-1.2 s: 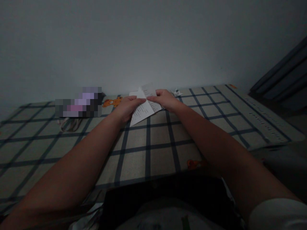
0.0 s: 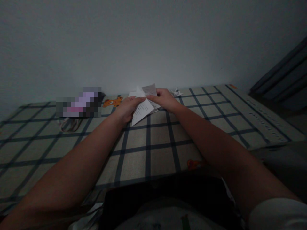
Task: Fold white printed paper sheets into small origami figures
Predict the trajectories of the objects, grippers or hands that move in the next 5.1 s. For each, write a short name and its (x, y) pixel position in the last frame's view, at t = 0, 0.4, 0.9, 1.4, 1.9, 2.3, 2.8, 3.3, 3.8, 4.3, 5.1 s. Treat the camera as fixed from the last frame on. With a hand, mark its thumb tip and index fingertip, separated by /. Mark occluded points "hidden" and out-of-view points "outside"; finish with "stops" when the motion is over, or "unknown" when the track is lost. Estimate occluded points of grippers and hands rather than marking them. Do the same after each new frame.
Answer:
white printed paper sheet: (142, 107) (142, 106) (140, 105) (140, 105) (140, 104) (139, 104) (138, 102) stops
narrow printed paper strip: (151, 91) (149, 90) (149, 91) (148, 88) (151, 91) (147, 89) (145, 84) (145, 85) (145, 83) (147, 83) (144, 77)
left hand: (146, 100)/(146, 101) (146, 101)/(146, 101) (145, 100)/(146, 100) (146, 102)/(145, 100) (145, 100)/(145, 98) (147, 102)/(146, 97) (146, 101)/(146, 95) (147, 102)/(147, 96) (145, 100)/(145, 96) (145, 100)/(144, 96) (145, 96)/(144, 92)

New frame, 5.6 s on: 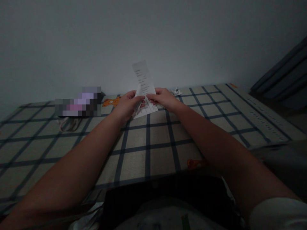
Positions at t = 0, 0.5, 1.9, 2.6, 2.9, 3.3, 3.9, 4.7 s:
white printed paper sheet: (139, 100) (139, 99) (140, 93) (132, 92) (133, 92) (136, 92) (143, 92) (141, 92)
narrow printed paper strip: (144, 79) (146, 79) (148, 95) (159, 95) (162, 98) (163, 99) (163, 100) (164, 103)
left hand: (145, 98)/(145, 94) (145, 98)/(144, 94) (146, 97)/(146, 95) (137, 92)/(134, 90) (138, 92)/(135, 90) (140, 92)/(137, 89) (148, 100)/(142, 89) (131, 87)/(133, 92)
right hand: (147, 96)/(148, 98) (147, 96)/(148, 98) (149, 98)/(148, 98) (164, 99)/(166, 104) (167, 104)/(167, 108) (165, 99)/(170, 96) (145, 94)/(146, 97) (153, 90)/(155, 90)

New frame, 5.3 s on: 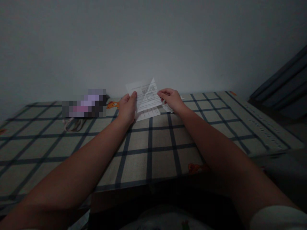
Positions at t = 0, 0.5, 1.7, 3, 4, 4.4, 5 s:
left hand: (136, 93)/(139, 94) (146, 99)/(145, 95) (151, 102)/(149, 98) (151, 102)/(152, 103) (150, 99)/(150, 96) stops
right hand: (158, 93)/(158, 94) (158, 97)/(158, 92) (151, 102)/(151, 105) (148, 105)/(147, 105) (153, 94)/(155, 90) (152, 94)/(154, 98) (153, 94)/(154, 98)

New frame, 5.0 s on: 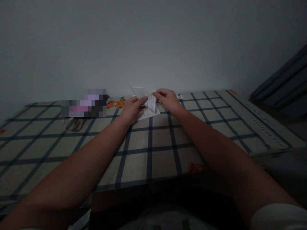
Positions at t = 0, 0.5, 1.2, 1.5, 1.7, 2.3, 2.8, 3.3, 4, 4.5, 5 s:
white printed paper sheet: (146, 97) (146, 98) (146, 98) (146, 98) (146, 98) (146, 99) (146, 99) (148, 96) (147, 95) (149, 93) (151, 89)
left hand: (148, 98)/(148, 97) (149, 98)/(149, 98) (142, 93)/(141, 97) (139, 93)/(138, 96) (136, 91)/(136, 94) (131, 90)/(132, 90) (126, 88)/(130, 93) (148, 97)/(148, 102) (145, 97)/(145, 102) (149, 98)/(150, 103) (152, 101)/(153, 106)
right hand: (152, 93)/(154, 97) (154, 91)/(154, 95) (154, 91)/(154, 95) (153, 92)/(154, 96) (153, 92)/(154, 97) (153, 93)/(154, 97) (154, 92)/(154, 96) (156, 89)/(156, 93) (152, 94)/(156, 101) (155, 91)/(158, 97) (157, 88)/(161, 96)

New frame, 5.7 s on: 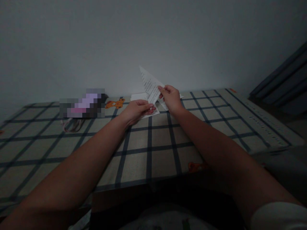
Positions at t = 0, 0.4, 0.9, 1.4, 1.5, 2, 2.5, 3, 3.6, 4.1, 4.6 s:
white printed paper sheet: (152, 88) (153, 86) (147, 97) (145, 94) (145, 93) (147, 94) (148, 94) (145, 98) (146, 100) (145, 95) (144, 95)
left hand: (154, 106)/(152, 107) (155, 108)/(154, 102) (145, 95)/(145, 101) (143, 94)/(143, 99) (142, 93)/(143, 98) (142, 95)/(141, 97) (141, 95)/(141, 94) (143, 94)/(144, 93) (143, 100)/(142, 93) (140, 100)/(142, 89) (137, 99)/(140, 91)
right hand: (158, 85)/(161, 93) (159, 85)/(162, 92) (152, 91)/(157, 98) (154, 90)/(153, 95) (153, 91)/(152, 95) (155, 91)/(155, 95) (154, 92)/(156, 95) (148, 101)/(152, 103) (156, 92)/(159, 91) (158, 97)/(151, 96) (151, 100)/(151, 98)

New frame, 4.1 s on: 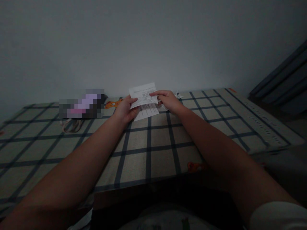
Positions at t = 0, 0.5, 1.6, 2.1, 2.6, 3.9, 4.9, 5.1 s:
white printed paper sheet: (144, 95) (143, 95) (147, 95) (151, 103) (152, 105) (150, 104) (150, 102) (151, 100)
left hand: (139, 100)/(141, 89) (136, 99)/(139, 91) (148, 101)/(148, 95) (149, 99)/(152, 101) (151, 104)/(149, 107) (149, 101)/(148, 105) stops
right hand: (157, 97)/(150, 96) (150, 100)/(150, 98) (156, 91)/(157, 86) (153, 95)/(156, 96) (151, 96)/(154, 97) (151, 94)/(157, 98) (152, 94)/(156, 99) (153, 92)/(156, 97)

